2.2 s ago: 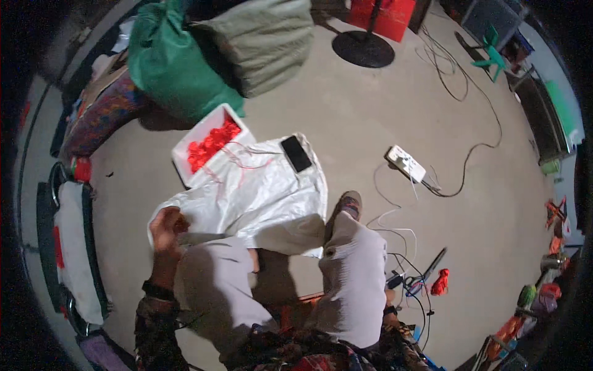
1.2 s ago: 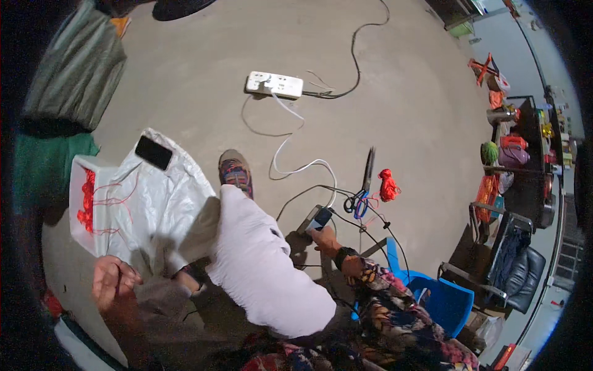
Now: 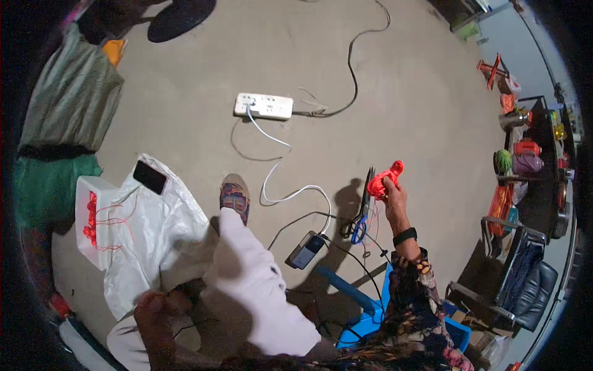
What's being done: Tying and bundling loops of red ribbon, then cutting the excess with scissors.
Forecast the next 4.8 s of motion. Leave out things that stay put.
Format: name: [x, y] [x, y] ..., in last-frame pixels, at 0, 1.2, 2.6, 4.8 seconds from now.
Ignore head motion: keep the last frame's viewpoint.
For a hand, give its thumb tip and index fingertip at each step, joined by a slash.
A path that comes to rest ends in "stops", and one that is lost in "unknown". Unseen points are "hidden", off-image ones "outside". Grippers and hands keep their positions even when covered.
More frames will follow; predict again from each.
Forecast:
red ribbon bundle: [384, 181] outside hidden [155, 345]
left hand: [158, 298]/[162, 299] outside/[121, 368] unknown
right hand: [386, 179]/[383, 178] outside/[151, 365] outside [362, 232]/[362, 233]

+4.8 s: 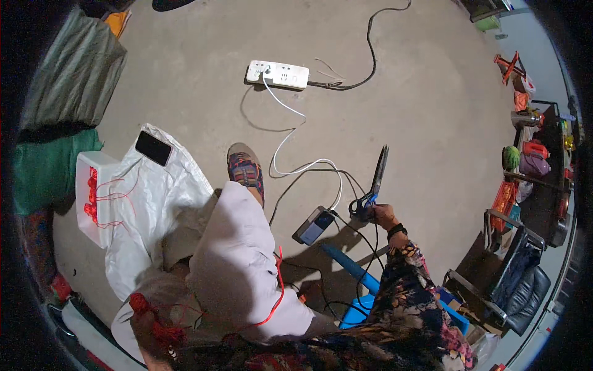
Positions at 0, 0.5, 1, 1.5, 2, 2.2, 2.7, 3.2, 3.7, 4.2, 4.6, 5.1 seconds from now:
red ribbon bundle: [156, 322] [156, 327] [151, 336] [143, 349] [130, 360] [130, 367] outside outside outside outside stops
blue-handled scissors: [373, 188] [375, 183] [378, 184] [404, 143] [218, 367] [226, 352] outside outside outside outside outside outside
left hand: [148, 307]/[153, 304] [147, 317]/[146, 310] [145, 325]/[152, 322] [123, 339]/[135, 333] [112, 354]/[117, 346] [114, 365]/[119, 356] outside outside outside outside outside outside
right hand: [370, 205]/[369, 207] [360, 205]/[368, 206] [373, 196]/[373, 203] [405, 178]/[386, 178] outside/[257, 355] outside/[275, 345] outside outside outside outside outside outside

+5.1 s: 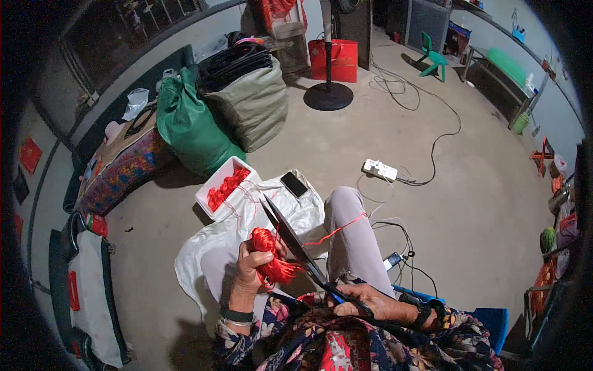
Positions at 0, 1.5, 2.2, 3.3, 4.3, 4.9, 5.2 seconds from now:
red ribbon bundle: [271, 257] [267, 254] [275, 253] [273, 250] [256, 278] [244, 290] [237, 294]
blue-handled scissors: [306, 260] [437, 202] [437, 239] [433, 249] [335, 258] hidden hidden
red ribbon offcut: hidden hidden hidden hidden [318, 245] [309, 242] [301, 211]
left hand: [267, 258]/[277, 242] [262, 243]/[269, 245] [281, 243]/[284, 249] [275, 242]/[276, 245] [256, 278]/[266, 267] [240, 290]/[250, 277] [231, 290]/[243, 280]
right hand: [336, 311]/[332, 307] [430, 214]/[431, 223] [429, 251]/[434, 258] [429, 264]/[433, 264] [275, 257]/[270, 255] [248, 226]/[255, 234] [257, 189]/[257, 198]

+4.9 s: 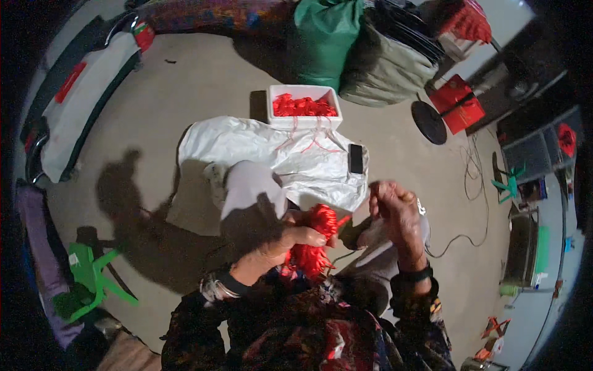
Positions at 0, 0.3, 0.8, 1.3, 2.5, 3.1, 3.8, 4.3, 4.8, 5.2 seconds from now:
red ribbon bundle: [316, 241] [307, 240] [302, 239] [278, 189] [291, 131] [259, 135] [267, 126] [266, 112] [266, 102] [261, 120]
white foam box of red ribbons: [304, 107] [304, 107] [304, 107] [304, 107] [304, 107] [304, 107] [306, 106] [311, 91] [315, 79] [314, 73]
red ribbon offcut: [346, 220] [361, 190] [371, 188] hidden [364, 145] stops
left hand: [318, 240]/[331, 230] [309, 233]/[323, 229] [302, 224]/[315, 222] [275, 160]/[291, 166] [296, 121]/[296, 115] [257, 123]/[260, 124] [265, 114]/[265, 115] [264, 105]/[268, 106] [268, 98]/[271, 102] [263, 116]/[266, 120]
right hand: [381, 185]/[374, 195] [419, 165]/[404, 169] [452, 174]/[445, 172] [439, 175]/[431, 172] [395, 121]/[393, 115] [337, 124]/[341, 127] [334, 120]/[337, 123] [341, 125]/[343, 129] [342, 136]/[343, 143] [341, 138]/[341, 142]

